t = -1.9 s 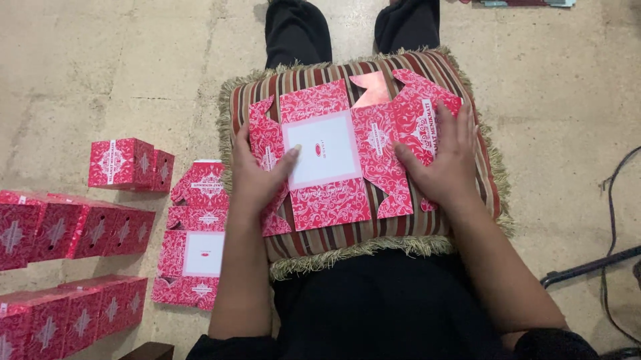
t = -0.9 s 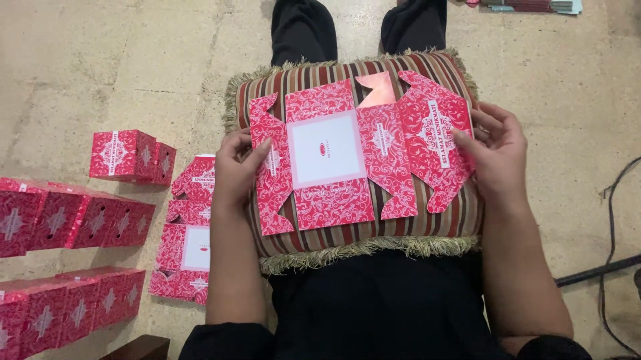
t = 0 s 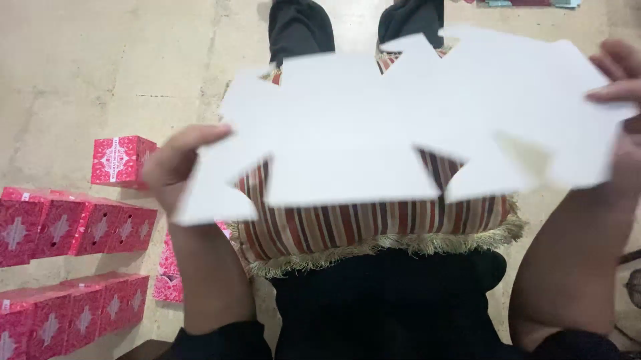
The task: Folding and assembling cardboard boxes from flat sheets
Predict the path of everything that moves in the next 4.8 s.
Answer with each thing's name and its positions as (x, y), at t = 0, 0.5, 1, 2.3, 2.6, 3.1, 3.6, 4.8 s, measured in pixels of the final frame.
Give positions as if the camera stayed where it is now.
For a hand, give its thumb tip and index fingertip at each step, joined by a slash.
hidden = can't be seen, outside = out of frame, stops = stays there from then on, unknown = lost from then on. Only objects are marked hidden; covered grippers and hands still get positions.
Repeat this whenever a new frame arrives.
pink patterned cardboard box blank: (401, 122) (375, 138) (384, 140) (396, 141) (399, 140) (399, 140) (386, 139) (388, 140)
left hand: (243, 195)/(218, 135) (265, 147)/(256, 160) (269, 126)/(272, 126) (341, 165)/(323, 107) (343, 163)/(344, 121) (344, 162)/(340, 119) (343, 165)/(333, 120) (341, 168)/(335, 126)
right hand: (611, 103)/(594, 101) (526, 126)/(495, 119) (380, 165)/(408, 107) (384, 171)/(409, 111) (387, 170)/(410, 111) (385, 170)/(411, 110) (363, 193)/(353, 146) (367, 199)/(358, 152)

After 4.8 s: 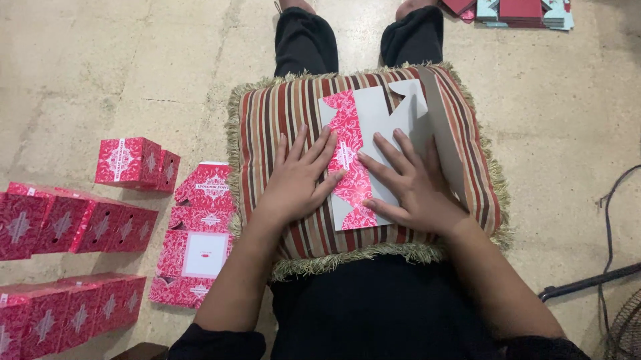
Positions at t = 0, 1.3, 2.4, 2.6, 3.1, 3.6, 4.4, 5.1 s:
left hand: (342, 176)/(338, 136) (327, 156)/(308, 123) (402, 153)/(390, 132) (387, 157)/(396, 134) (356, 164)/(352, 130) (357, 173)/(357, 137) (350, 117)/(345, 135) (349, 132)/(340, 149)
right hand: (367, 206)/(359, 160) (351, 207)/(358, 138) (428, 140)/(397, 131) (415, 146)/(409, 120) (406, 154)/(400, 132) (397, 180)/(390, 146) (388, 184)/(387, 141) (381, 175)/(385, 137)

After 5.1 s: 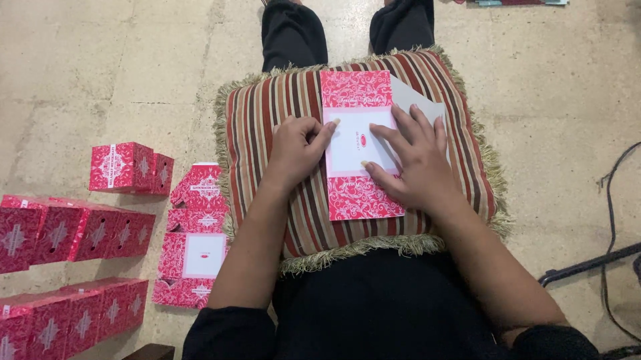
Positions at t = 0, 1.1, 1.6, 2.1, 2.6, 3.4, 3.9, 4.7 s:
pink patterned cardboard box blank: (373, 143) (374, 142) (373, 142) (375, 140) (380, 143) (408, 138) (443, 140) (388, 156)
left hand: (333, 125)/(325, 144) (337, 155)/(325, 170) (340, 172)/(323, 178) (342, 145)/(331, 150) (360, 159)/(331, 111) (259, 142)/(284, 102) (253, 139)/(278, 102) (365, 188)/(362, 133)
right hand: (367, 168)/(370, 129) (368, 165)/(374, 130) (371, 165)/(378, 128) (374, 163)/(382, 127) (428, 145)/(462, 119) (485, 120)/(501, 101) (559, 116)/(576, 86) (382, 195)/(379, 161)

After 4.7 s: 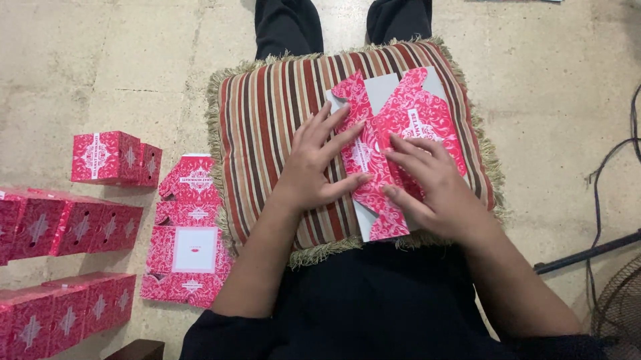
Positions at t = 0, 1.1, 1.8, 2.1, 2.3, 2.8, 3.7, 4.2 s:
pink patterned cardboard box blank: (393, 150) (391, 149) (384, 144) (383, 139) (380, 137) (381, 137) (371, 149) (376, 147)
left hand: (368, 183)/(366, 126) (364, 179)/(379, 144) (360, 166)/(371, 135) (358, 163)/(368, 131) (356, 161)/(366, 129) (355, 160)/(365, 129) (364, 174)/(359, 118) (357, 172)/(347, 115)
right hand: (386, 190)/(383, 155) (420, 100)/(425, 116) (424, 113)/(432, 136) (422, 119)/(435, 145) (425, 125)/(442, 147) (430, 125)/(441, 144) (373, 201)/(413, 126) (418, 163)/(419, 120)

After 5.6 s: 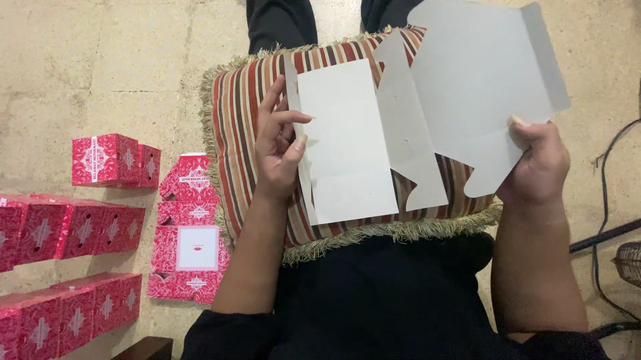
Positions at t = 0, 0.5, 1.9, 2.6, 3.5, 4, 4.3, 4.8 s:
pink patterned cardboard box blank: (413, 122) (388, 124) (386, 113) (388, 116) (385, 130) (381, 132) (382, 131) (379, 126)
left hand: (299, 138)/(305, 123) (288, 132)/(298, 109) (331, 213)/(301, 148) (366, 221)/(365, 160) (338, 144)/(341, 128) (347, 164)/(350, 131) (362, 181)/(364, 148) (359, 178)/(364, 141)
right hand: (523, 122)/(520, 115) (519, 101)/(547, 85) (394, 143)/(397, 118) (379, 146)/(385, 112) (381, 159)/(415, 109) (371, 154)/(374, 141) (371, 183)/(373, 142) (349, 217)/(368, 157)

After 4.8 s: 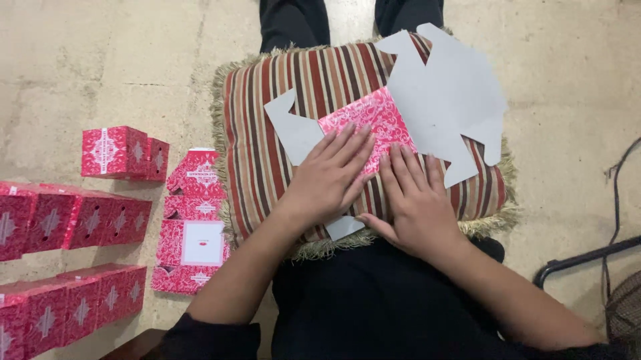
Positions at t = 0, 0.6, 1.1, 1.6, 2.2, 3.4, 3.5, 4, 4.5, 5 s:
pink patterned cardboard box blank: (393, 127) (392, 123) (405, 117) (400, 120) (383, 131) (375, 134) (374, 134) (372, 136) (372, 137) (380, 135)
left hand: (371, 179)/(377, 141) (344, 164)/(371, 132) (337, 161)/(349, 107) (381, 79)/(366, 84) (370, 93)/(355, 104) (343, 120)/(331, 113) (341, 122)/(333, 115) (330, 133)/(320, 123) (323, 137)/(313, 128) (327, 97)/(315, 86)
right hand: (359, 218)/(380, 158) (348, 229)/(351, 168) (330, 214)/(343, 131) (330, 210)/(342, 132) (331, 216)/(341, 135) (336, 216)/(341, 137) (336, 217)/(340, 137) (339, 218)/(339, 141) (340, 214)/(340, 143) (342, 201)/(347, 137)

